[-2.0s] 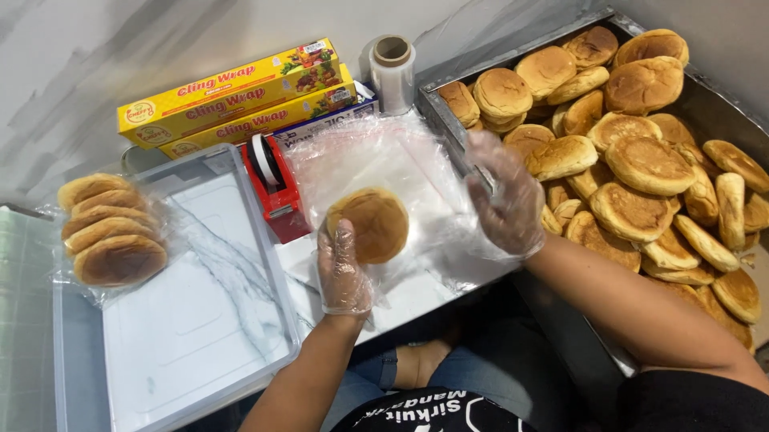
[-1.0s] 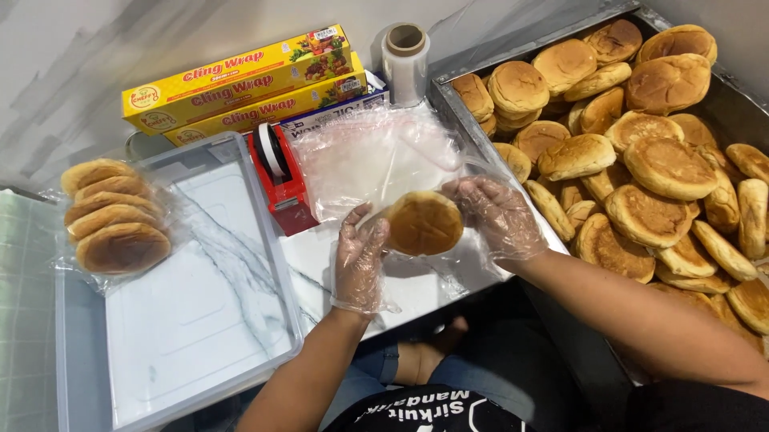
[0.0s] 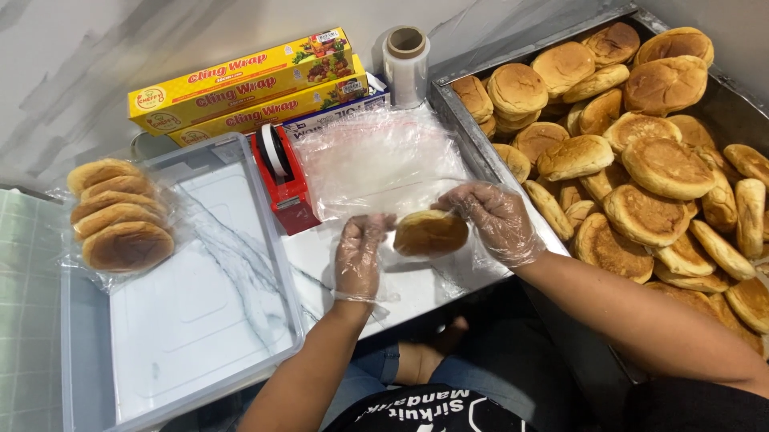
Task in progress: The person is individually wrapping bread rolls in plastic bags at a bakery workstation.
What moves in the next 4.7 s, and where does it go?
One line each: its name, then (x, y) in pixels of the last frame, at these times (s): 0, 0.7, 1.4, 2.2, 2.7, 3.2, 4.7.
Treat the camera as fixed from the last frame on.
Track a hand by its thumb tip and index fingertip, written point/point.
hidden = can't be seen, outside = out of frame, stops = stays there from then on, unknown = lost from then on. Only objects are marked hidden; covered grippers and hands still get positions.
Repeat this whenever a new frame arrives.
bread roll in a clear plastic bag: (430, 234) (417, 239) (406, 251) (398, 255) (410, 247) (438, 264) (410, 227)
left hand: (376, 214)/(385, 219) (358, 216)/(365, 230) (355, 230)/(354, 228) (343, 229)/(335, 241) (356, 216)/(335, 209) (442, 264)/(418, 215) (409, 222)/(406, 214)
right hand: (453, 189)/(439, 203) (444, 191)/(440, 195) (443, 205)/(429, 209) (425, 254)/(433, 237) (431, 226)/(436, 230) (442, 214)/(448, 236) (429, 232)/(419, 212)

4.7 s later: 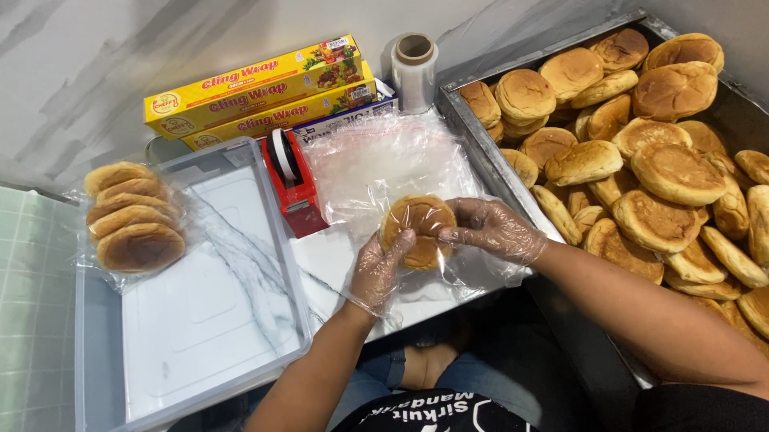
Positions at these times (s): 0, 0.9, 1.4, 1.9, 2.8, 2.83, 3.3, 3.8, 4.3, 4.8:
bread roll in a clear plastic bag: (418, 232) (445, 280) (450, 298) (450, 296) (449, 291) (450, 291) (451, 287) (409, 267) (334, 228) (356, 243)
left hand: (417, 226)/(414, 218) (461, 272)/(445, 276) (462, 294)/(444, 286) (458, 290)/(443, 288) (459, 288)/(444, 281) (459, 289)/(444, 281) (454, 271)/(444, 280) (382, 265)/(406, 254) (317, 230)/(334, 229) (356, 271)/(352, 242)
right hand: (437, 236)/(426, 216) (459, 194)/(443, 194) (439, 263)/(448, 251) (445, 208)/(448, 213) (444, 223)/(435, 204) (443, 228)/(434, 211) (467, 189)/(458, 184) (467, 187)/(441, 218) (383, 256)/(381, 232) (392, 273)/(385, 240)

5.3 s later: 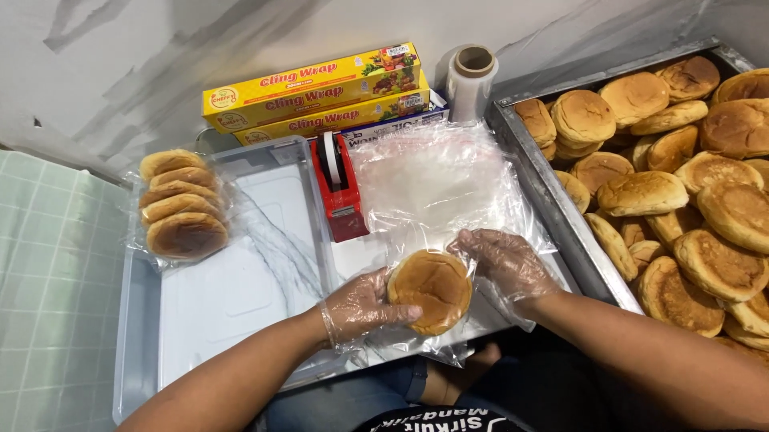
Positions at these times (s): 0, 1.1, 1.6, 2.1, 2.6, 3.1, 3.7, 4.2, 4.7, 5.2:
bread roll in a clear plastic bag: (429, 292) (434, 342) (432, 345) (432, 339) (405, 248) (408, 260) (418, 286) (424, 306) (408, 262) (405, 266)
left hand: (429, 316)/(424, 285) (426, 338)/(421, 339) (427, 335)/(420, 340) (425, 325)/(418, 333) (389, 247)/(400, 243) (399, 259)/(401, 237) (420, 283)/(431, 282) (420, 302)/(426, 297) (401, 258)/(415, 250) (413, 264)/(416, 269)
right hand: (457, 239)/(452, 237) (453, 264)/(425, 256) (459, 270)/(449, 273) (457, 244)/(461, 253) (430, 271)/(425, 246) (432, 305)/(421, 266) (448, 257)/(437, 259) (445, 256)/(443, 243) (436, 276)/(432, 239) (448, 252)/(437, 232)

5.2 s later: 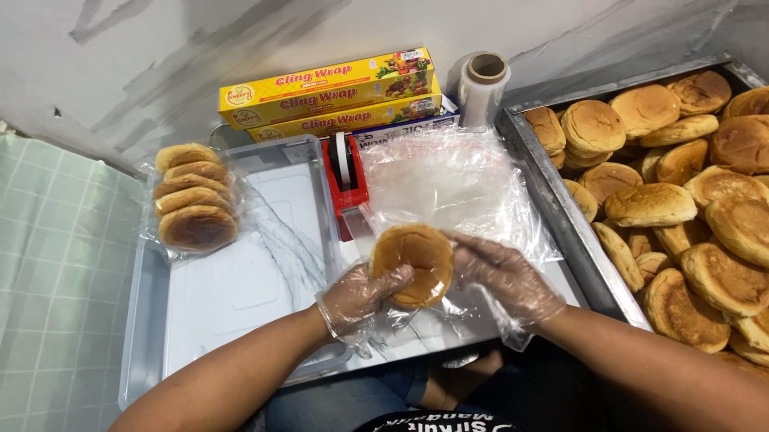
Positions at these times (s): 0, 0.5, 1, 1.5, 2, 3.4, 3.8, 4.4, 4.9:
bread roll in a clear plastic bag: (412, 265) (308, 206) (429, 265) (451, 252) (445, 255) (454, 250) (442, 258) (428, 254) (435, 253)
left hand: (421, 263)/(423, 269) (313, 212)/(316, 213) (425, 277)/(434, 271) (408, 251)/(391, 213) (410, 248)/(414, 237) (416, 254)/(380, 198) (395, 233)/(390, 230) (381, 237)/(394, 227) (384, 236)/(392, 226)
right hand: (456, 253)/(445, 234) (493, 222)/(472, 211) (454, 331)/(426, 264) (453, 279)/(449, 240) (454, 263)/(444, 223) (457, 257)/(449, 215) (468, 251)/(460, 220) (468, 249)/(460, 231) (467, 246)/(470, 220)

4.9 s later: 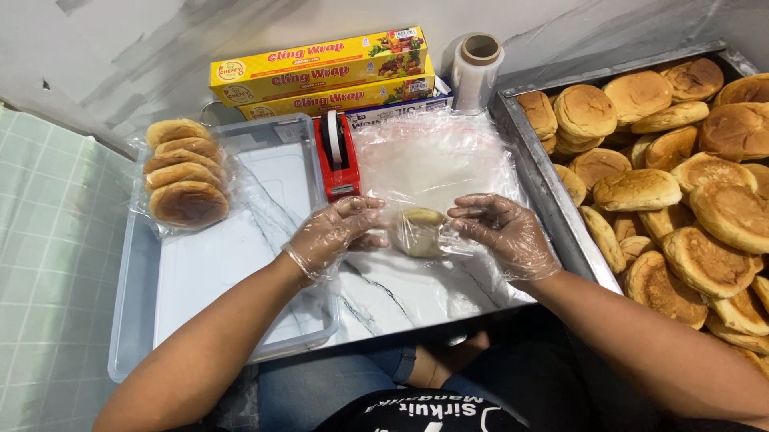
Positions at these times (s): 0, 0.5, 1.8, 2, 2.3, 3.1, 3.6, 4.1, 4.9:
bread roll in a clear plastic bag: (422, 230) (417, 223) (416, 227) (416, 228) (415, 225) (417, 231) (416, 235) (414, 229) (386, 261)
left hand: (372, 213)/(381, 204) (380, 221)/(377, 205) (364, 207)/(373, 218) (382, 229)/(380, 216) (380, 233)/(380, 213) (378, 238)/(375, 220) (378, 239)/(365, 235) (374, 232)/(361, 231) (369, 254)/(376, 254)
right hand: (454, 223)/(458, 198) (459, 223)/(462, 192) (482, 193)/(452, 200) (453, 229)/(451, 202) (455, 231)/(456, 203) (452, 237)/(459, 204) (451, 238)/(451, 216) (455, 228)/(455, 220) (456, 254)/(457, 211)

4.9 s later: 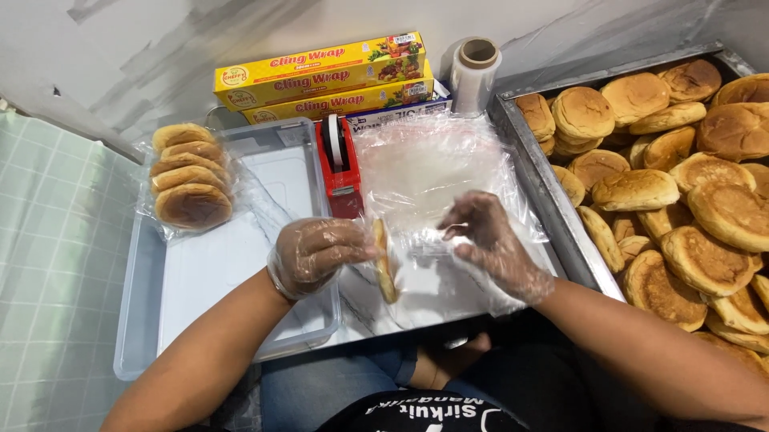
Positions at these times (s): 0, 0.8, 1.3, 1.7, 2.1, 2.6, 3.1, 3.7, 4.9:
bread roll in a clear plastic bag: (384, 259) (419, 285) (423, 276) (417, 259) (417, 244) (405, 275) (212, 215) (190, 235) (187, 221)
left hand: (367, 253)/(374, 253) (388, 247)/(386, 229) (407, 256)/(404, 241) (386, 224)/(384, 230) (377, 222)/(375, 220) (394, 277)/(397, 242) (197, 230)/(185, 187) (181, 244)/(170, 220) (181, 240)/(164, 176)
right hand: (454, 253)/(455, 210) (424, 290)/(408, 260) (421, 289)/(417, 232) (426, 264)/(422, 220) (432, 265)/(437, 202) (429, 295)/(427, 219) (435, 277)/(428, 224) (433, 280)/(422, 242) (430, 280)/(422, 260)

